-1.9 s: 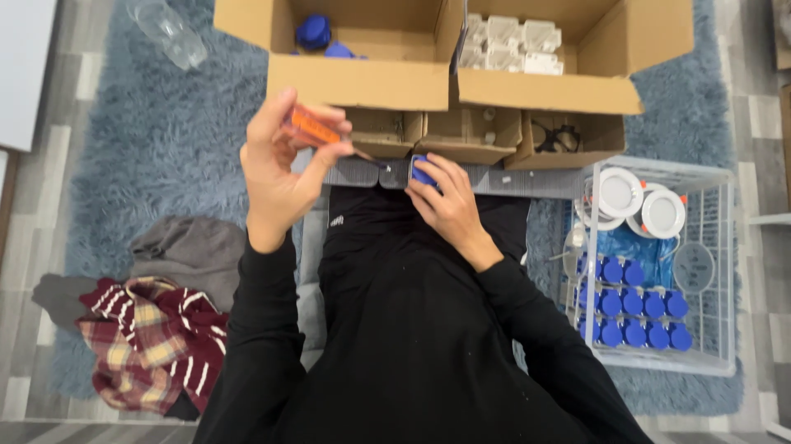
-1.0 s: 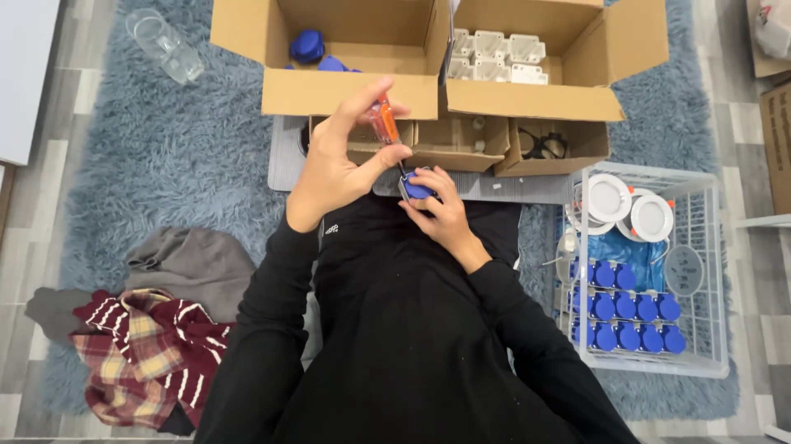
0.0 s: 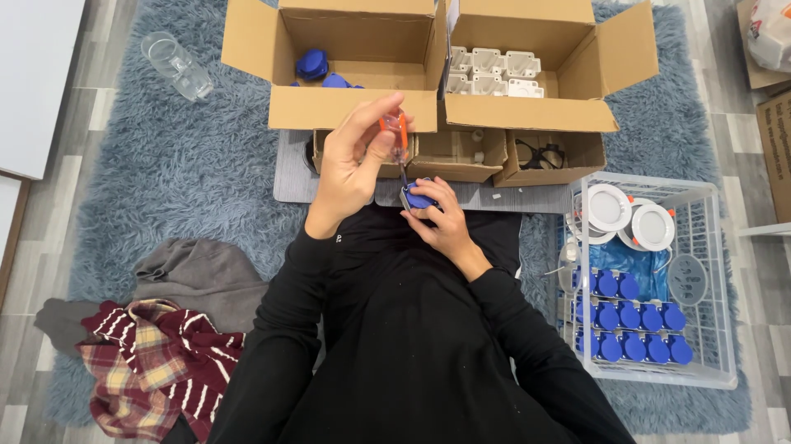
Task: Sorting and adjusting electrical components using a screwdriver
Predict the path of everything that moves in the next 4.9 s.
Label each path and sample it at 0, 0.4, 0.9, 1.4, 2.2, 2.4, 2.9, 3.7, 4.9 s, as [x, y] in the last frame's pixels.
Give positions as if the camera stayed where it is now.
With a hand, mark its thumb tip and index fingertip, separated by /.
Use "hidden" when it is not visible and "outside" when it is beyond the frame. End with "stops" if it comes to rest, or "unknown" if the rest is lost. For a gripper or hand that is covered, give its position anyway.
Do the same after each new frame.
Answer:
left hand: [395, 135]/[403, 93] [416, 144]/[404, 95] [409, 140]/[402, 93] [412, 143]/[402, 92] [405, 141]/[414, 104] [414, 143]/[411, 103] [412, 141]/[407, 99] [409, 142]/[409, 98] [422, 146]/[411, 97]

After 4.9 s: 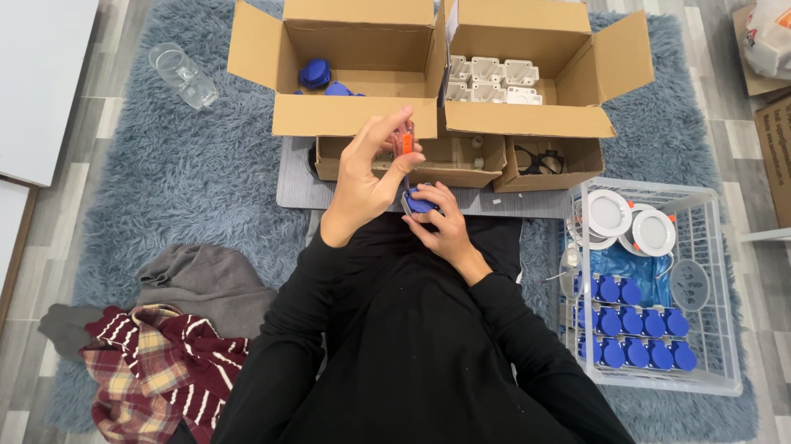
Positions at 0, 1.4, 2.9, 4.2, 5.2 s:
orange-handled screwdriver: [405, 150] [427, 275] [444, 283] stops
white socket box with blue cap: [419, 202] [422, 198] [422, 198] [421, 199] [421, 234]
left hand: [421, 154]/[410, 106] [431, 289]/[457, 255] [428, 238]/[426, 223] [426, 215]/[406, 189] [413, 251]/[417, 203]
right hand: [403, 216]/[411, 216] [378, 387]/[381, 393] [420, 410]/[441, 381] [435, 223]/[446, 231] [416, 256]/[419, 214]

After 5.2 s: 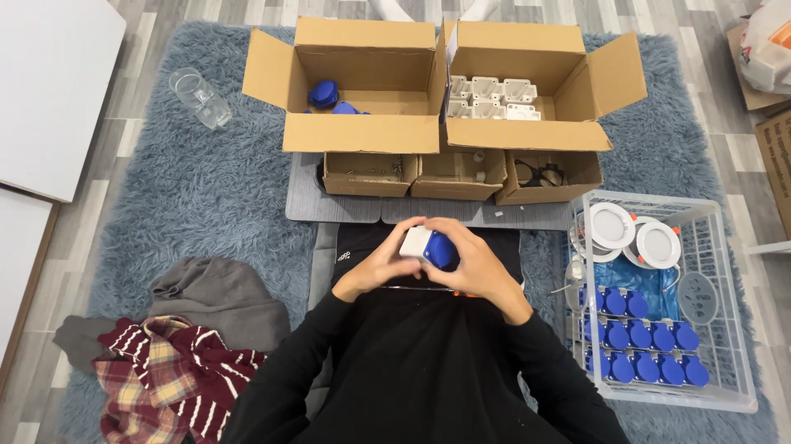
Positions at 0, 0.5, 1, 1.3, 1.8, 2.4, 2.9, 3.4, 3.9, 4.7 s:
white socket box with blue cap: [428, 247] [424, 243] [419, 248] [420, 244] [431, 250] [440, 258] [442, 258] [444, 259] [441, 261] [443, 253]
left hand: [419, 263]/[424, 217] [422, 259]/[418, 221] [402, 236]/[422, 225] [411, 254]/[418, 222] [425, 284]/[416, 219] [321, 408]/[339, 393] [341, 371]/[348, 368] [334, 415]/[342, 400] [347, 438]/[362, 423] [403, 240]/[405, 224]
right hand: [423, 268]/[426, 227] [422, 268]/[433, 215] [423, 266]/[422, 231] [420, 268]/[424, 222] [432, 261]/[430, 225] [445, 272]/[439, 238] [447, 272]/[441, 238] stops

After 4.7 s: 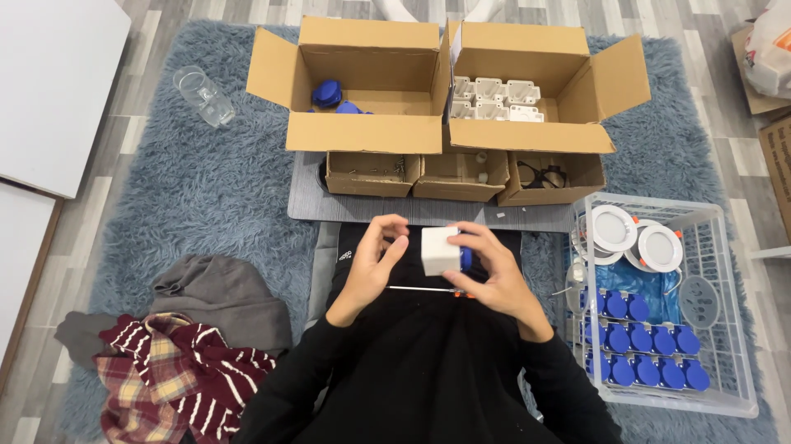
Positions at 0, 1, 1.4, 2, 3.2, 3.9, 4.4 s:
white socket box with blue cap: [445, 252] [440, 248] [430, 253] [437, 256] [435, 267] [434, 266] [431, 260]
left hand: [405, 238]/[406, 222] [433, 270]/[427, 221] [415, 242]/[433, 232] [434, 287]/[433, 230] [428, 279]/[439, 245] [428, 280]/[437, 244] [433, 283]/[431, 240]
right hand: [445, 276]/[448, 239] [442, 267]/[450, 223] [433, 276]/[432, 239] [434, 280]/[439, 233] [583, 334]/[609, 293] [613, 364]/[614, 319] [642, 390]/[628, 346]

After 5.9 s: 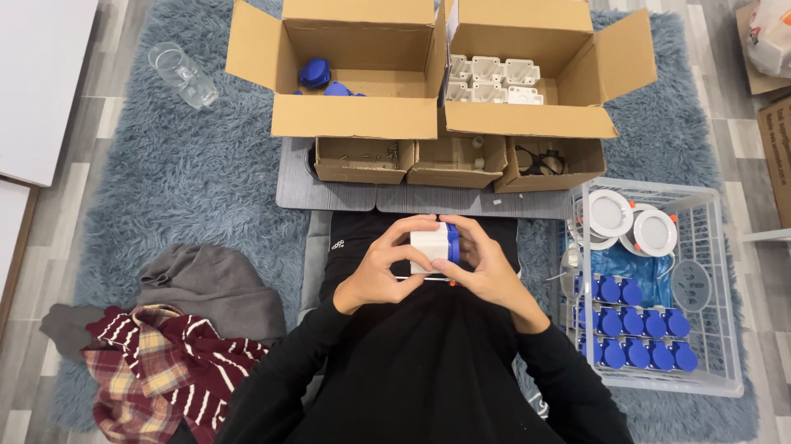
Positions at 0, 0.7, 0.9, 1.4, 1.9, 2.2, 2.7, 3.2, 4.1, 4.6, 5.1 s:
left hand: [429, 269]/[431, 268] [428, 264]/[423, 217] [436, 271]/[429, 215] [422, 245]/[431, 218] [439, 274]/[426, 209] [410, 232]/[436, 224] [442, 277]/[442, 225] [426, 242]/[436, 228] [418, 237]/[437, 226] [440, 276]/[437, 226] [428, 246]/[435, 222]
right hand: [434, 268]/[441, 218] [439, 264]/[445, 210] [443, 254]/[445, 214] [438, 268]/[442, 220] [442, 263]/[450, 215] [437, 271]/[440, 230] [456, 246]/[448, 219] [441, 272]/[441, 228] [437, 268]/[444, 225] [447, 253]/[450, 216] [438, 263]/[449, 216]

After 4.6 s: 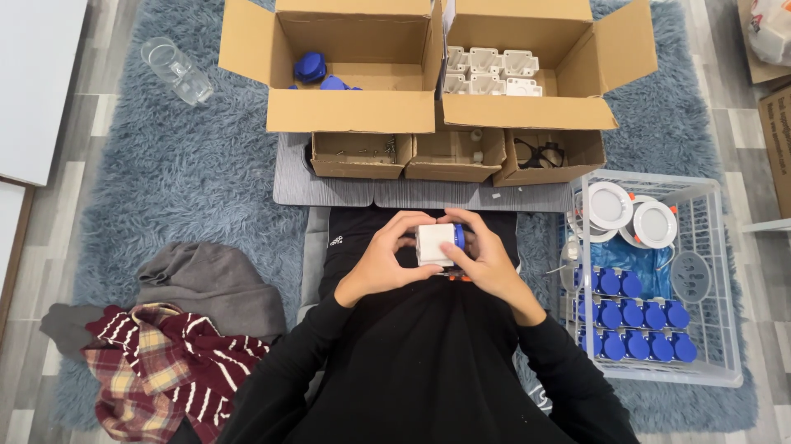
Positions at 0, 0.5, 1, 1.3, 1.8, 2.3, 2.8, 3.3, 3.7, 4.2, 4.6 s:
white socket box with blue cap: [439, 243] [437, 237] [445, 235] [457, 234] [631, 214] [665, 269] [641, 281] [649, 283] [662, 286] stops
blue socket cap: [309, 67] [309, 67] [309, 67] [309, 67] [309, 67] [309, 67] [309, 67] hidden hidden hidden [334, 34]
left hand: [439, 271]/[434, 221] [426, 241]/[432, 216] [441, 262]/[441, 228] [438, 257]/[446, 220] [425, 229]/[431, 208] [429, 229]/[434, 213] [420, 241]/[432, 219] [345, 68]/[336, 30] [334, 74]/[325, 54] [328, 68]/[333, 63] [338, 43]/[338, 26]
right hand: [445, 248]/[448, 210] [436, 258]/[447, 210] [452, 246]/[451, 209] [453, 251]/[458, 211] [599, 240]/[637, 208] [649, 274]/[670, 260] [628, 280]/[637, 270] [619, 252]/[640, 234] [509, 273]/[513, 267] [398, 371]/[386, 370] [380, 372]/[368, 378]

